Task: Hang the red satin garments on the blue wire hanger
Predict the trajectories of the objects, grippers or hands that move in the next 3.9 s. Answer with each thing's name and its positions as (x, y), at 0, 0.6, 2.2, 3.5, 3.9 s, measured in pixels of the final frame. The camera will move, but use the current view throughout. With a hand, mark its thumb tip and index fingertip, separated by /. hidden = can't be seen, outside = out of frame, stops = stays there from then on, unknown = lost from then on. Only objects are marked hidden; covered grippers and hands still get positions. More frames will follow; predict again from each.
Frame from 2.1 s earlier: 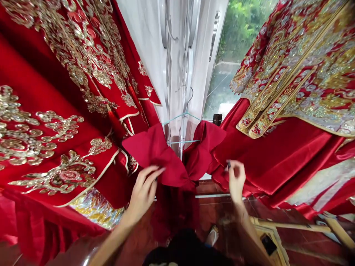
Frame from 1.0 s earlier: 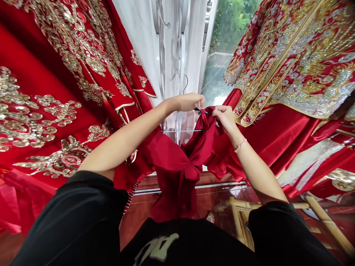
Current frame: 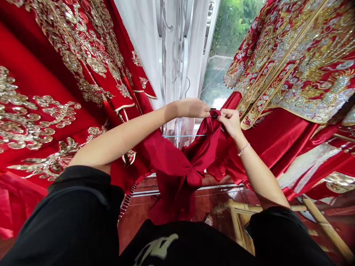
red satin dress: (180, 168) (184, 167) (167, 164) (170, 163) (173, 163)
blue wire hanger: (183, 124) (182, 124) (179, 116) (177, 122) (180, 116)
left hand: (202, 111)/(200, 118) (218, 117)/(211, 124) (143, 141)/(139, 130) (157, 115)/(158, 102) (160, 124)/(156, 123)

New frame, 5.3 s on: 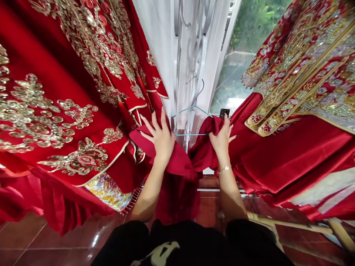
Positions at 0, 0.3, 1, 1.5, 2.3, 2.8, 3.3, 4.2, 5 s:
red satin dress: (182, 166) (185, 164) (188, 164) (185, 164) (180, 169) (184, 167) (191, 176) (184, 199) (171, 201)
left hand: (170, 132)/(162, 109) (160, 135)/(157, 113) (157, 130)/(156, 115) (152, 128)/(152, 114) (150, 123)/(158, 104) (154, 124)/(160, 127) (143, 140)/(147, 143) (162, 180)/(162, 183) unknown
right hand: (211, 132)/(223, 116) (219, 135)/(222, 120) (219, 135)/(224, 122) (219, 130)/(220, 122) (231, 131)/(228, 131) (235, 141)/(241, 143) (234, 159)/(235, 158) (214, 178)/(215, 176) (193, 189)/(194, 176)

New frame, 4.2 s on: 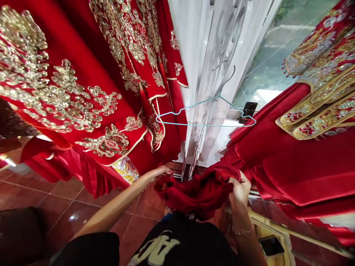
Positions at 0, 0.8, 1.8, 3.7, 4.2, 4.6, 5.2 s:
red satin dress: (195, 192) (183, 193) (188, 185) (185, 202) stops
right hand: (229, 178)/(230, 176) (205, 186)/(208, 173) (193, 184)/(190, 182) (198, 189)/(199, 188) (214, 189)/(214, 190) (215, 191)/(214, 189) (215, 189)/(216, 187)

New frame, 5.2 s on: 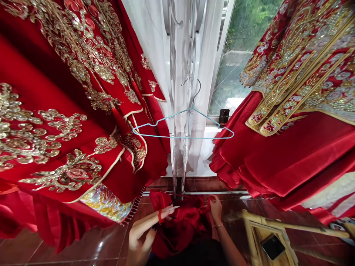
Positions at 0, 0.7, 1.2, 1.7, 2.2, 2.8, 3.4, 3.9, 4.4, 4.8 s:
red satin dress: (180, 222) (178, 211) (188, 193) (180, 203) (167, 201) (173, 201) (176, 202) (181, 196) stops
blue wire hanger: (187, 123) (187, 123) (187, 123) (187, 127) (193, 131) (193, 132) (194, 132) (191, 131) (189, 128) (188, 127)
left hand: (156, 224)/(169, 213) (133, 207)/(139, 195) (124, 204)/(128, 191) (133, 197)/(137, 181) (106, 132)/(127, 137) (119, 118)/(132, 129) (137, 117)/(148, 129) (157, 122)/(153, 134) (147, 146)/(149, 147) (149, 191)/(141, 199)
right hand: (209, 199)/(209, 197) (226, 182)/(222, 179) (240, 149)/(240, 137) (223, 142)/(218, 145) (232, 140)/(224, 139) (235, 140)/(225, 140) (235, 139)/(225, 139) (233, 140)/(221, 137) (231, 146)/(226, 134) (216, 173)/(214, 167)

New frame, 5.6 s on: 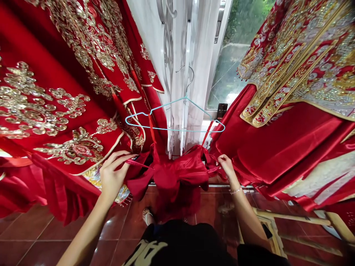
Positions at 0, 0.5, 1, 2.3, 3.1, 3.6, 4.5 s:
red satin dress: (175, 177) (173, 175) (175, 166) (170, 164) (166, 159) (174, 154) (179, 152)
blue wire hanger: (182, 115) (182, 115) (182, 115) (186, 115) (189, 116) (189, 115) (186, 111)
left hand: (132, 158)/(136, 158) (125, 149)/(120, 153) (132, 118)/(127, 118) (152, 115)/(157, 105) (127, 142)/(125, 146) (165, 93)/(167, 91) (172, 109)/(176, 102)
right hand: (217, 160)/(219, 160) (222, 159)/(237, 148) (224, 132)/(254, 110) (220, 123)/(216, 123) (223, 120)/(219, 120) (223, 124)/(217, 123) (221, 144)/(216, 136)

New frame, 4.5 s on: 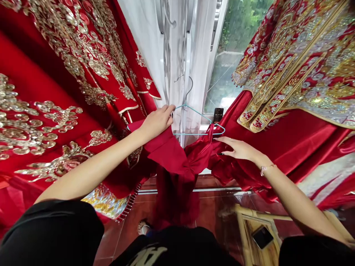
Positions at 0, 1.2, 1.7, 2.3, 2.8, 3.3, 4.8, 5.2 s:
red satin dress: (180, 164) (173, 168) (178, 168) (184, 171) (181, 171) (178, 167) (178, 172) (179, 173)
left hand: (170, 117)/(175, 110) (166, 127)/(174, 113) (199, 113)/(201, 117) (216, 116)/(216, 119) (207, 137)/(216, 130) (191, 162)/(195, 162) (151, 133)/(149, 116) (152, 132)/(148, 116)
right hand: (221, 152)/(215, 143) (233, 97)/(234, 108) (206, 129)/(206, 118) (219, 112)/(229, 105) (219, 109)/(227, 102) (209, 134)/(211, 136) (210, 141)/(213, 128) (211, 142)/(213, 128)

